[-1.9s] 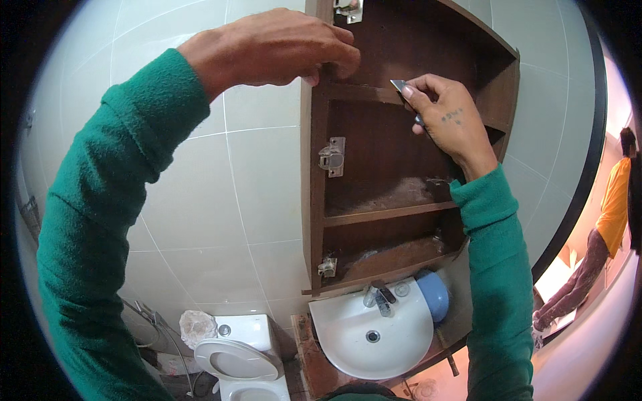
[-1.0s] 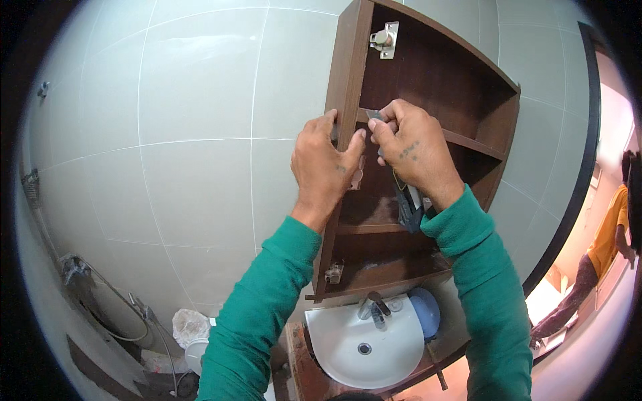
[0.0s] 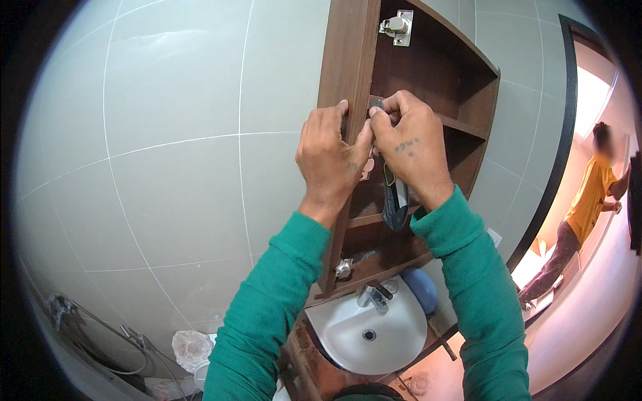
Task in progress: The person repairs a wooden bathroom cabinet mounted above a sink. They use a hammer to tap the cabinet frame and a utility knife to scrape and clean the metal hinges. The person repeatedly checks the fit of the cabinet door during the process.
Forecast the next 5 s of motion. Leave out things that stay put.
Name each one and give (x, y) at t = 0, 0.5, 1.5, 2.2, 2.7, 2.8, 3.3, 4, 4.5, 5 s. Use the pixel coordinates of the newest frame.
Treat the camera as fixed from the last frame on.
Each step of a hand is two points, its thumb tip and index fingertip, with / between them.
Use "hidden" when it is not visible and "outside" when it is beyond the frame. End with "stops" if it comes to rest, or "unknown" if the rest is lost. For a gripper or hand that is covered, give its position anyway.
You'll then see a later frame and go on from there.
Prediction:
utility knife: (391, 180) (385, 181) (381, 181) (397, 173) (450, 183) (455, 186) (365, 82) (347, 80) (356, 80) (350, 79)
left hand: (361, 126)/(344, 103) (362, 127)/(345, 104) (360, 127)/(346, 105) (362, 126)/(341, 103) (342, 87)/(361, 70) (350, 65)/(354, 43) (355, 110)/(324, 95) (343, 111)/(329, 96) stops
right hand: (375, 111)/(383, 115) (374, 111)/(383, 116) (372, 107)/(378, 110) (381, 105)/(382, 110) (438, 150)/(433, 157) (442, 155)/(434, 160) (372, 80)/(364, 78) (357, 76)/(349, 72) (369, 75)/(356, 72) (367, 73)/(353, 71)

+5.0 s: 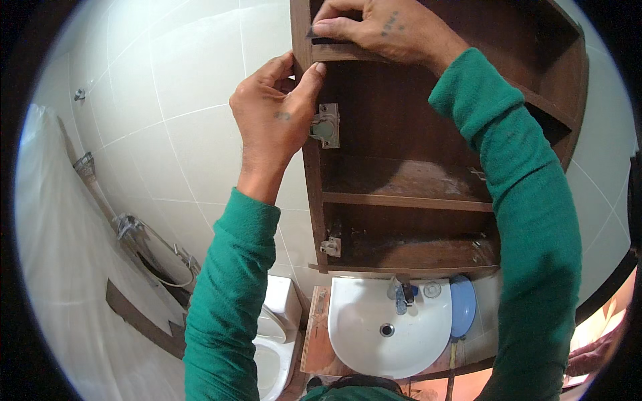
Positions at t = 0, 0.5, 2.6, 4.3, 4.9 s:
utility knife: (316, 33) (318, 36) (410, 371) hidden hidden
claw hammer with yellow and black handle: (453, 358) (453, 358) (446, 349) (438, 262) (277, 103)
left hand: (318, 67)/(304, 55) (316, 67)/(300, 54) (279, 42)/(256, 59) (341, 80)/(314, 70) (352, 78)/(330, 69)
right hand: (324, 22)/(323, 24) (329, 26)/(325, 24) (434, 348)/(440, 349) (477, 289)/(509, 248) (375, 133)/(364, 68)

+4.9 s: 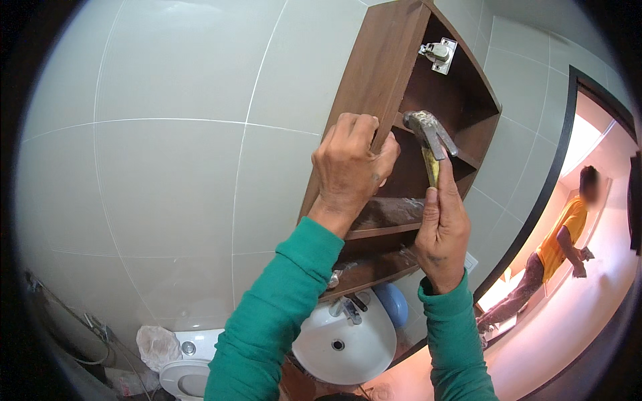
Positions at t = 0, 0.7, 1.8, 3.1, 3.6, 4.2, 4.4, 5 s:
claw hammer with yellow and black handle: (433, 170) (430, 174) (444, 195) (397, 263) (388, 272) (378, 287) (382, 289) (381, 317)
left hand: (390, 138)/(373, 124) (392, 141)/(377, 124) (365, 90)/(399, 82) (363, 127)/(346, 124) (364, 123)/(332, 116) (359, 120)/(329, 117) (351, 120)/(323, 118) (361, 115)/(339, 108)
right hand: (431, 190)/(442, 151) (430, 194)/(436, 160) (439, 188)/(422, 187) (398, 268)/(388, 264) (391, 282)/(384, 280) (380, 293)/(374, 296) (383, 293)/(378, 296) (382, 325)/(378, 317)

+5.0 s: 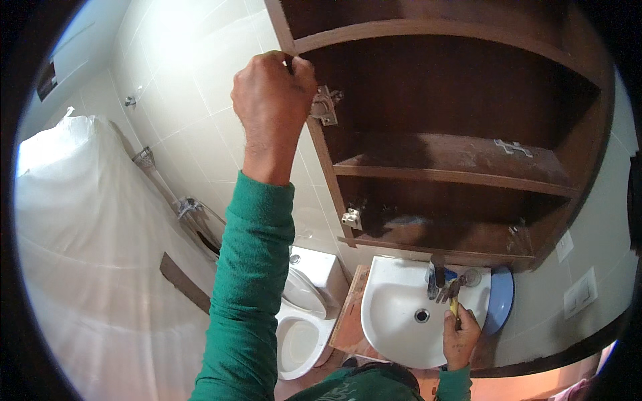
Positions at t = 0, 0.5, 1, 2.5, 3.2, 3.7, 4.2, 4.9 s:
claw hammer with yellow and black handle: (453, 306) (483, 319) (486, 310) (533, 347) (547, 361) outside (243, 311) (264, 326)
left hand: (296, 58)/(288, 61) (295, 62)/(289, 74) (290, 63)/(282, 65) (267, 62)/(259, 76) (306, 60)/(293, 62) (310, 65)/(297, 58) (321, 59)/(310, 59) (322, 52)/(311, 48)
right hand: (448, 315)/(453, 304) (445, 319)/(451, 309) (444, 318)/(449, 308) (462, 338)/(468, 332) (468, 333)/(476, 324) (459, 329)/(466, 322) (440, 346)/(450, 341) (437, 370)/(447, 367)

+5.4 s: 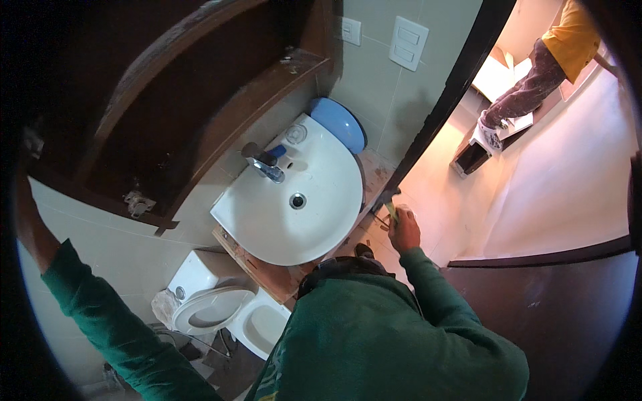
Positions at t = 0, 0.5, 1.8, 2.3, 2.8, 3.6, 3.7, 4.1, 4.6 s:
utility knife: hidden hidden hidden (308, 141) (48, 108) (47, 117) stops
claw hammer with yellow and black handle: (392, 212) (385, 136) (374, 184) stops
right hand: (391, 219)/(396, 208) (369, 181)/(370, 168) (367, 191)/(376, 185) (293, 124)/(291, 123) unknown

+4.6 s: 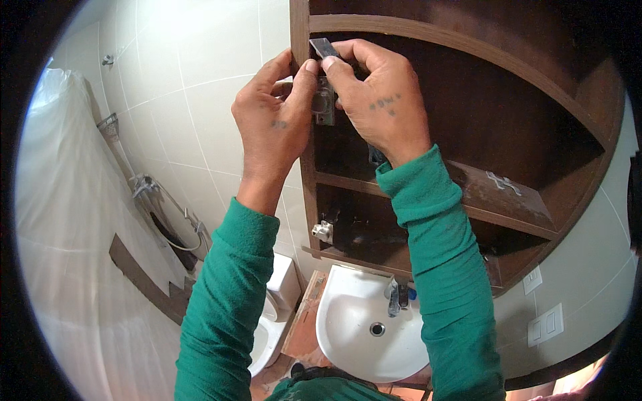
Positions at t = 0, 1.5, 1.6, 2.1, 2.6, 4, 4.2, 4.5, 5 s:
utility knife: (349, 98) (353, 101) (354, 101) (359, 95) (352, 97) (356, 95) (358, 95) (363, 102) (361, 94)
left hand: (312, 66)/(297, 50) (310, 66)/(295, 48) (311, 66)/(295, 48) (313, 64)/(299, 46) (309, 62)/(297, 46) (312, 71)/(302, 54) (315, 71)/(303, 51) (315, 71)/(303, 52) (307, 83)/(295, 56)
right hand: (330, 61)/(329, 60) (327, 59)/(328, 57) (328, 59)/(327, 60) (336, 56)/(333, 47) (328, 56)/(327, 39) (336, 63)/(334, 53) (337, 65)/(334, 51) (337, 66)/(332, 56) (335, 63)/(327, 54)

